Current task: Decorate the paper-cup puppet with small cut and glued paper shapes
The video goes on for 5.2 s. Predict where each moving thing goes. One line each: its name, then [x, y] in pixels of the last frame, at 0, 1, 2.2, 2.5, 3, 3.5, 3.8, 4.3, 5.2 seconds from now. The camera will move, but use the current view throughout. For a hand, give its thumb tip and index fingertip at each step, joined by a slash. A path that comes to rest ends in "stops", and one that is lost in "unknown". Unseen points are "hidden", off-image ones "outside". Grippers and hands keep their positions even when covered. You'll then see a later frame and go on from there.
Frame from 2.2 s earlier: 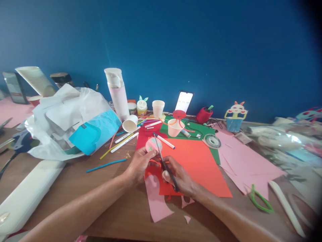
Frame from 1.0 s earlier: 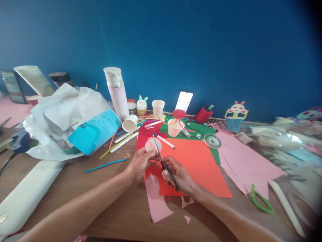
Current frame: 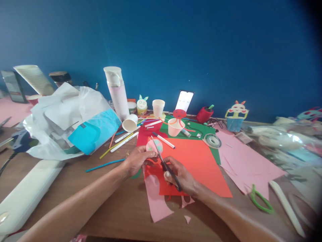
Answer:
pink paper circle with green marks: [154, 148] [155, 150] [154, 150] [146, 141] [149, 144] [160, 163] [164, 167] [168, 161] [168, 159]
black-handled scissors: [164, 164] [163, 165] [166, 167] [175, 164] [171, 160] [174, 157] stops
left hand: [157, 154]/[157, 155] [155, 156]/[154, 158] [153, 156]/[152, 156] [147, 148]/[147, 148] [149, 151]/[149, 152] [161, 171]/[163, 170] [165, 176]/[166, 177] [166, 169]/[167, 169] [164, 161]/[162, 165]
right hand: [164, 172]/[164, 168] [164, 176]/[164, 170] [170, 180]/[167, 173] [177, 177]/[174, 166] [184, 169]/[175, 157] [167, 166]/[165, 166] [163, 173]/[160, 170] [165, 166]/[163, 167] [169, 161]/[165, 161]

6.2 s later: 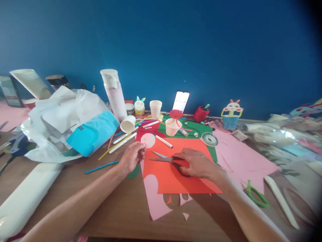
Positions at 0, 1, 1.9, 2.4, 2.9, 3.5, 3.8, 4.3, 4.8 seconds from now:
pink paper circle with green marks: [148, 141] [146, 138] [152, 142] [157, 147] [157, 148] [157, 147] [157, 148] stops
black-handled scissors: [171, 160] [168, 159] [164, 159] stops
left hand: [146, 145]/[144, 148] [145, 143]/[145, 145] [150, 147]/[150, 149] [155, 151]/[153, 154] stops
right hand: [182, 167]/[174, 156] [177, 170]/[169, 167] [169, 168]/[165, 166] [169, 168]/[164, 167] [171, 168]/[164, 167] [170, 169]/[164, 167] [171, 169]/[164, 167] [169, 169]/[164, 167] [168, 170]/[164, 168]

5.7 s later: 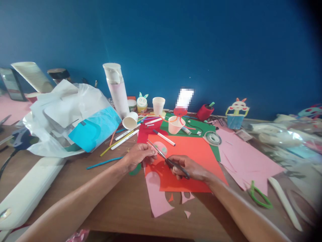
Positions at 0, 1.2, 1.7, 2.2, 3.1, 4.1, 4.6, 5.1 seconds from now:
pink paper circle with green marks: [159, 150] [150, 138] [156, 147] [161, 150] [164, 152] [169, 154] stops
black-handled scissors: [168, 161] [181, 155] [175, 158] [175, 155] [174, 150] stops
left hand: [157, 152]/[155, 155] [147, 141]/[147, 144] [154, 148]/[151, 151] [158, 152]/[156, 155] [162, 154]/[161, 158] [167, 157]/[166, 159] [167, 157]/[166, 161] [165, 156]/[163, 159]
right hand: [172, 169]/[167, 166] [190, 166]/[182, 154] [189, 165]/[178, 153] unknown

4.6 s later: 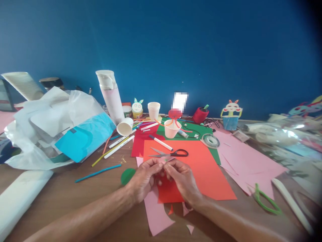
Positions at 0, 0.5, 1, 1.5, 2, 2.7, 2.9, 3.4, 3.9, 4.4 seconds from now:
pink paper circle with green marks: [165, 160] [164, 159] [147, 147] [145, 146] [142, 144] [144, 145] [145, 146] [152, 149] stops
black-handled scissors: [171, 155] [171, 155] [168, 156] [172, 159] [185, 146] [165, 165] [164, 164] [162, 164] stops
left hand: [163, 163]/[163, 167] [161, 162]/[160, 166] [143, 148]/[143, 149] [141, 146]/[140, 147] [139, 145]/[139, 146] [141, 147]/[140, 147] [142, 147]/[142, 147] [149, 153]/[149, 153] stops
right hand: [166, 165]/[167, 172] [165, 165]/[164, 169] [174, 157]/[172, 152] [182, 166]/[174, 157] [195, 162]/[181, 152] [172, 172]/[166, 170] [169, 172]/[165, 169] [166, 172]/[162, 168] [164, 173]/[161, 168] [164, 174]/[161, 167]

